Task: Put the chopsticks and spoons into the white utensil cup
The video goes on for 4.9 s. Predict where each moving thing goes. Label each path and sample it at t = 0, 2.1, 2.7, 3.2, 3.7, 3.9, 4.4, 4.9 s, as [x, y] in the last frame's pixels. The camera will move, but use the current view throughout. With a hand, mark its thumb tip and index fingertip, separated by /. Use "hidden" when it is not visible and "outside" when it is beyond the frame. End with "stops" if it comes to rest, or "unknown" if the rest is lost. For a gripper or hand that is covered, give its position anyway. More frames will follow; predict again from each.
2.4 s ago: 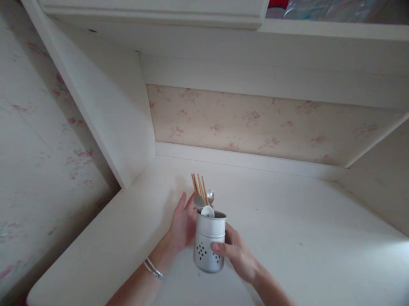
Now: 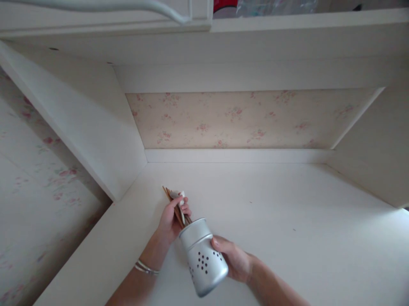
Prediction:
white perforated utensil cup: [203, 258] [197, 235] [215, 205] [194, 174] [188, 165] stops
bunch of chopsticks and spoons: [178, 207] [159, 176] stops
left hand: [185, 197]/[185, 199] [158, 167]/[157, 167] [158, 193]/[153, 191] [178, 208]/[166, 214] [178, 206]/[168, 212] [179, 207]/[168, 212] [180, 208]/[168, 214] [182, 210]/[171, 216]
right hand: [212, 242]/[193, 245] [214, 247]/[195, 236] [214, 213]/[216, 198] [188, 179]/[196, 170] [183, 174]/[194, 161] [191, 178]/[197, 172] [204, 217]/[206, 231] [201, 220]/[203, 234]

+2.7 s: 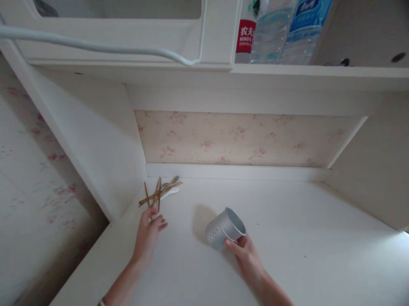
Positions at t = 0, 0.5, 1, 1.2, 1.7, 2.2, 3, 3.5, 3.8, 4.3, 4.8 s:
white perforated utensil cup: [225, 229] [200, 192] [192, 182] stops
left hand: [163, 214]/[158, 212] [184, 232]/[171, 238] [184, 230]/[173, 236] [185, 230]/[174, 237] [186, 232]/[173, 239] [189, 234]/[177, 242] [210, 249]/[203, 256] stops
right hand: [226, 240]/[225, 221] [194, 197]/[202, 187] [188, 191]/[198, 177] [197, 198]/[203, 190] [214, 243]/[215, 260] [210, 247]/[213, 264] [211, 248]/[213, 266] stops

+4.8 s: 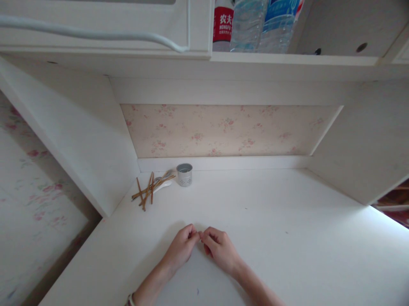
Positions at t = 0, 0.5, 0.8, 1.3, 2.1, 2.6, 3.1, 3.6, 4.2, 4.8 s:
bunch of chopsticks and spoons: [152, 188] [152, 188] [152, 188] [152, 188] [152, 188] [152, 188] [152, 198] [153, 211] [153, 236] [153, 235]
wooden chopstick: hidden hidden hidden hidden hidden hidden hidden hidden [138, 231] [128, 242]
left hand: [201, 232]/[195, 240] [200, 232]/[195, 239] [200, 232]/[195, 239] [201, 232]/[195, 239] [200, 233]/[194, 239] [174, 194]/[171, 199] unknown
right hand: [203, 232]/[205, 247] [203, 233]/[205, 248] [202, 233]/[204, 248] [202, 233]/[204, 248] [202, 233]/[205, 248] [200, 235]/[201, 248] [201, 233]/[200, 243] [201, 234]/[199, 243] [201, 236]/[201, 247] [185, 189]/[188, 176]

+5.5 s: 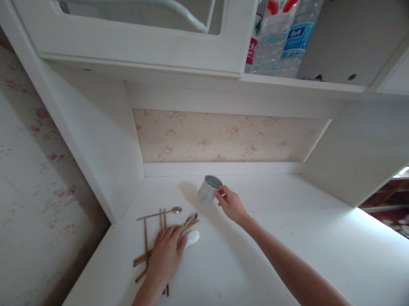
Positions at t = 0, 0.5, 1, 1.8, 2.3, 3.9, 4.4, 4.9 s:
white perforated utensil cup: [209, 190] [224, 222] [222, 224] [222, 224] [222, 224] hidden [226, 229] [229, 230]
wooden chopstick: [146, 246] [146, 246] [146, 246] [145, 264] [203, 184] [227, 205] stops
wooden chopstick: [160, 224] [160, 224] [160, 224] [160, 224] [160, 224] [160, 224] [108, 261] [112, 253]
left hand: [185, 236]/[186, 229] [186, 236]/[187, 228] [179, 226]/[179, 224] [152, 235]/[146, 247] [203, 179]/[195, 183] unknown
right hand: [216, 192]/[215, 191] [234, 228]/[229, 225] [246, 227]/[242, 218] [237, 229]/[232, 224] [238, 228]/[233, 221] [174, 272]/[167, 268] [105, 268]/[112, 248] [103, 259]/[106, 252]

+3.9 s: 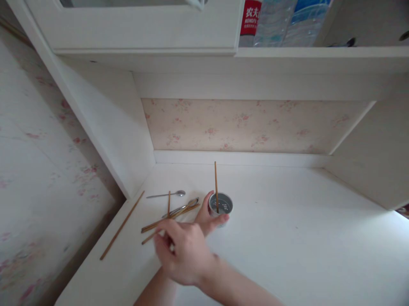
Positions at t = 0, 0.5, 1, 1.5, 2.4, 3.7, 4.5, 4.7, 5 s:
wooden chopstick: [122, 225] [122, 226] [123, 219] [224, 180] [233, 194] stops
right hand: [162, 238]/[158, 234] [120, 230]/[126, 217] [115, 222]/[119, 218] [221, 192]/[218, 186] [233, 193]/[231, 194] [228, 198]/[224, 197] [233, 199]/[222, 202] stops

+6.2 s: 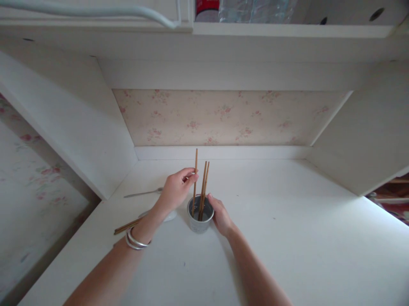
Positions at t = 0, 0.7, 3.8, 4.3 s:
wooden chopstick: [195, 182] [201, 188] [194, 188] [194, 188]
wooden chopstick: [138, 226] [138, 226] [203, 177] [219, 177]
left hand: [198, 175]/[198, 172] [203, 186]/[204, 186] [207, 228]/[202, 200] [208, 228]/[203, 199]
right hand: [208, 194]/[195, 198] [208, 194]/[196, 197] [203, 188]/[210, 174] [219, 179]/[217, 178]

